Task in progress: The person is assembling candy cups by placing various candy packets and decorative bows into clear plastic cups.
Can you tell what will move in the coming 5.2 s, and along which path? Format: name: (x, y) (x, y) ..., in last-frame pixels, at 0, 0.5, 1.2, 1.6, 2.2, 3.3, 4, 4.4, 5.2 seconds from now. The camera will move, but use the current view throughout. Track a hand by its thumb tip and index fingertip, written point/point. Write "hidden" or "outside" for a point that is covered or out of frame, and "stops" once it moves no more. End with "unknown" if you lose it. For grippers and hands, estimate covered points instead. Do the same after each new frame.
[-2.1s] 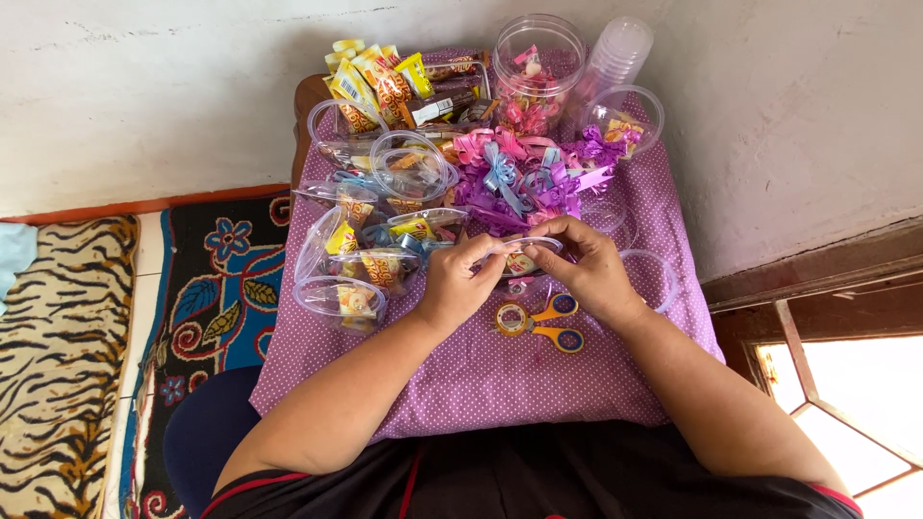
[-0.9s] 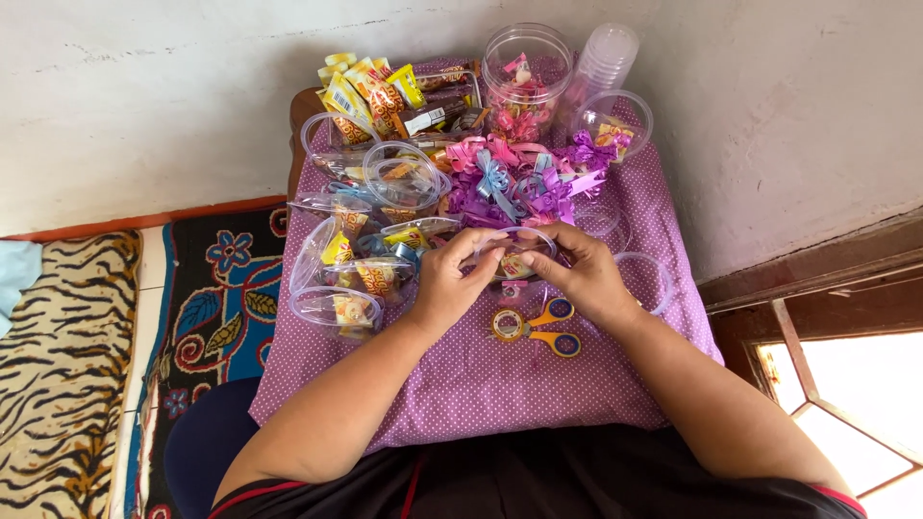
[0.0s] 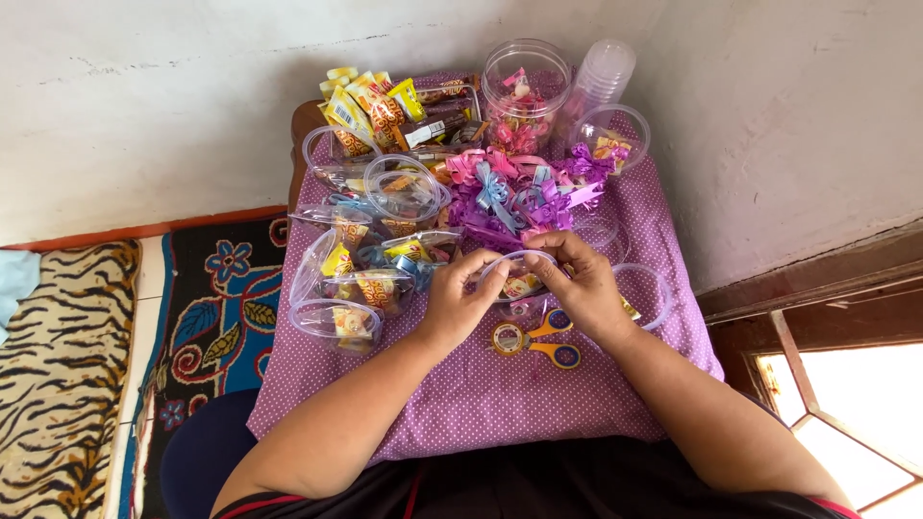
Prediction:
clear plastic cup with candy packet inside: (522, 280) (523, 276) (516, 273) (517, 273) (515, 274) (513, 269) (510, 266) (509, 268) (514, 274)
left hand: (503, 271)/(510, 271) (510, 276)/(511, 268) (503, 270)/(510, 266) (507, 274)/(513, 265) (510, 274)/(515, 270) (504, 273)/(512, 262) (500, 266)/(506, 255) (498, 265)/(505, 252) (504, 278)/(506, 268)
right hand: (525, 261)/(526, 245) (525, 259)/(524, 248) (528, 262)/(536, 260) (520, 264)/(524, 255) (522, 268)/(520, 263) (516, 269)/(519, 268) (534, 267)/(541, 244) (519, 274)/(515, 253) (508, 277)/(512, 272)

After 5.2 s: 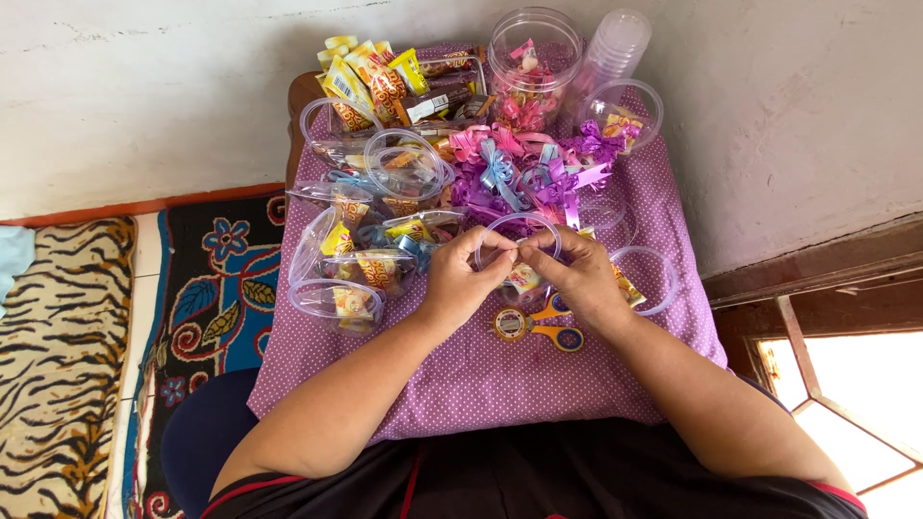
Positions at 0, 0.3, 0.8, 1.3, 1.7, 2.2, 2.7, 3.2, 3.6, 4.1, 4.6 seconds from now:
clear plastic cup with candy packet inside: (519, 255) (518, 257) (516, 258) (514, 263) (511, 266) (514, 256) (509, 252) (509, 251) (508, 253) (520, 247) (541, 218)
left hand: (508, 259)/(510, 249) (508, 256)/(510, 246) (507, 256)/(512, 245) (510, 261)/(510, 256) (509, 259)/(507, 254) (499, 253)/(510, 243) (494, 248)/(508, 236) (503, 251)/(511, 235) (504, 253)/(510, 236) (515, 250)/(484, 196) (538, 275)/(524, 223)
right hand: (513, 258)/(517, 253) (515, 257)/(516, 257) (525, 258)/(517, 252) (520, 266)/(519, 265) (516, 264)/(520, 262) (525, 258)/(517, 250) (514, 266)/(516, 244) (515, 264)/(516, 246) (514, 262)/(509, 246) (533, 241)/(522, 244) (546, 235)/(528, 227)

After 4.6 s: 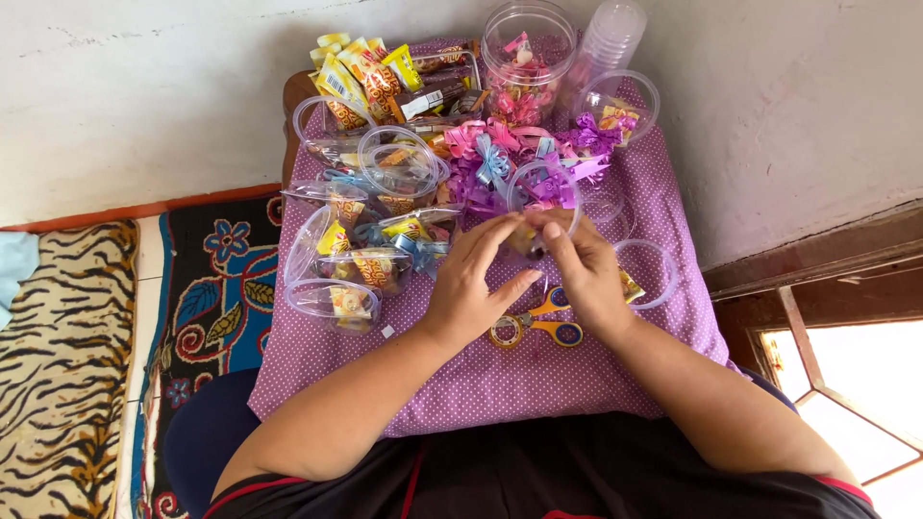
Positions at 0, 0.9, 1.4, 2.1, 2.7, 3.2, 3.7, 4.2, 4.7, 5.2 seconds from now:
clear plastic cup with candy packet inside: (539, 212) (512, 243) (514, 240) (520, 238) (509, 224) stops
left hand: (537, 270)/(522, 218) (505, 249)/(498, 203) (501, 256)/(504, 219) (501, 250)/(507, 235) (501, 247)/(502, 231) (503, 248)/(504, 231) (502, 246)/(505, 232) (504, 251)/(507, 234) (503, 246)/(509, 227) (505, 247)/(513, 227)
right hand: (545, 229)/(527, 222) (525, 240)/(528, 216) (533, 230)/(533, 222) (536, 226)/(536, 215) (516, 249)/(518, 235) (512, 263)/(514, 245) (517, 271)/(516, 237) (513, 266)/(513, 248) (515, 267)/(514, 241) (515, 259)/(515, 243)

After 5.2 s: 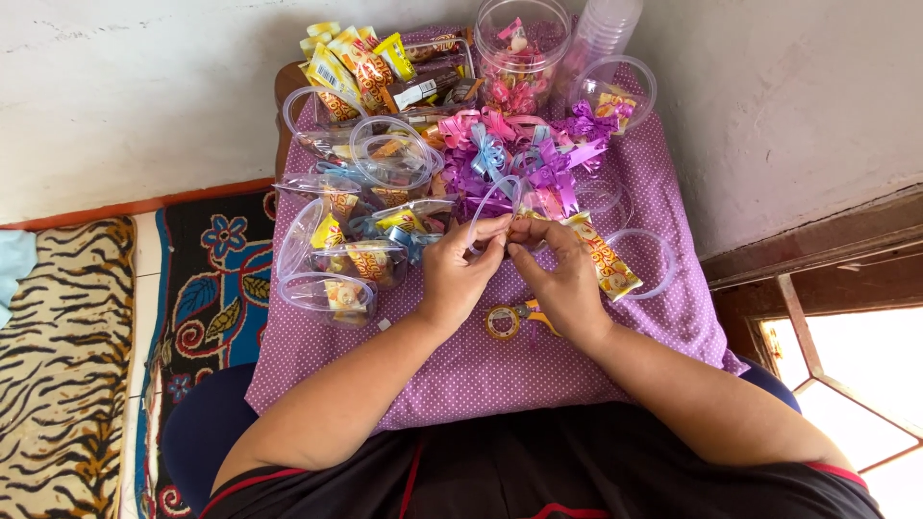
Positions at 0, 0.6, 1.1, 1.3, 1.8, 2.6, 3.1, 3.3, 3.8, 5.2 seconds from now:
clear plastic cup with candy packet inside: (509, 215) (510, 217) (510, 219) (508, 217) (511, 220) (507, 220) (515, 231) (510, 233) (506, 221) (510, 226)
left hand: (501, 239)/(509, 218) (504, 243)/(510, 219) (505, 243)/(511, 218) (504, 240)/(509, 215) (508, 244)/(516, 222) (504, 245)/(511, 223) (515, 256)/(522, 235) (515, 254)/(520, 231) (503, 244)/(511, 228) (506, 249)/(514, 238)
right hand: (512, 251)/(511, 235) (510, 231)/(524, 227) (524, 228)/(523, 229) (516, 231)/(518, 226) (525, 230)/(525, 234) (517, 227)/(521, 227) (530, 220)/(531, 220) (533, 221)/(527, 211) (513, 234)/(523, 222) (531, 239)/(529, 240)

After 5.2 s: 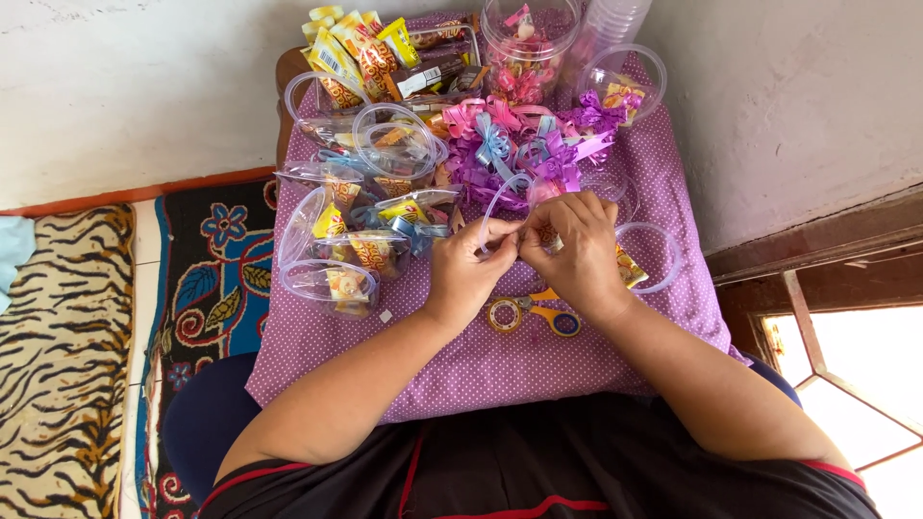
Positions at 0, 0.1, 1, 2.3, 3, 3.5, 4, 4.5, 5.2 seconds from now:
left hand: (511, 240)/(519, 228) (511, 239)/(519, 228) (509, 237)/(515, 226) (503, 233)/(510, 224) (508, 237)/(516, 227) (506, 231)/(507, 206) (509, 232)/(518, 217) (519, 237)/(513, 196) (521, 239)/(514, 238)
right hand: (536, 230)/(534, 230) (535, 230)/(535, 231) (524, 222)/(528, 224) (518, 227)/(527, 218) (540, 217)/(545, 213) (543, 226)/(548, 225) (527, 234)/(545, 216) (539, 223)/(542, 218) (546, 224)/(550, 220)

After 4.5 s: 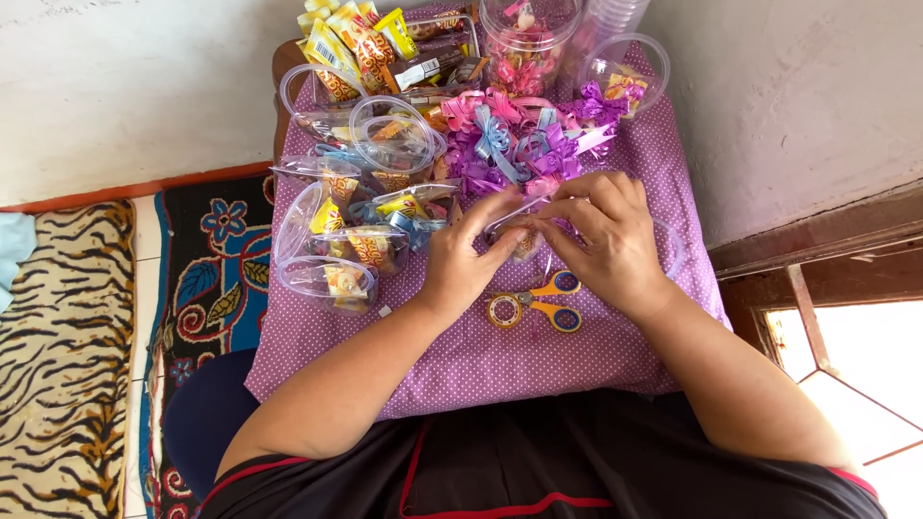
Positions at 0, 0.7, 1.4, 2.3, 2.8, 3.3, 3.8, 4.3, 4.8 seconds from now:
clear plastic cup with candy packet inside: (518, 223) (521, 225) (510, 208) (504, 224) (516, 215) (513, 221) (509, 209) (505, 209) (514, 214)
left hand: (519, 232)/(513, 190) (521, 234)/(514, 233) (526, 228)/(494, 176) (538, 239)/(464, 160) (535, 240)/(486, 161) (521, 225)/(522, 195) (524, 226)/(518, 198) (516, 222)/(511, 191) (529, 234)/(518, 192)
right hand: (539, 218)/(543, 212) (546, 218)/(551, 215) (561, 198)/(544, 198) (629, 187)/(538, 227) (614, 183)/(533, 208) (604, 195)/(525, 222) (600, 192)/(535, 190) (585, 207)/(543, 208) (571, 216)/(544, 217)

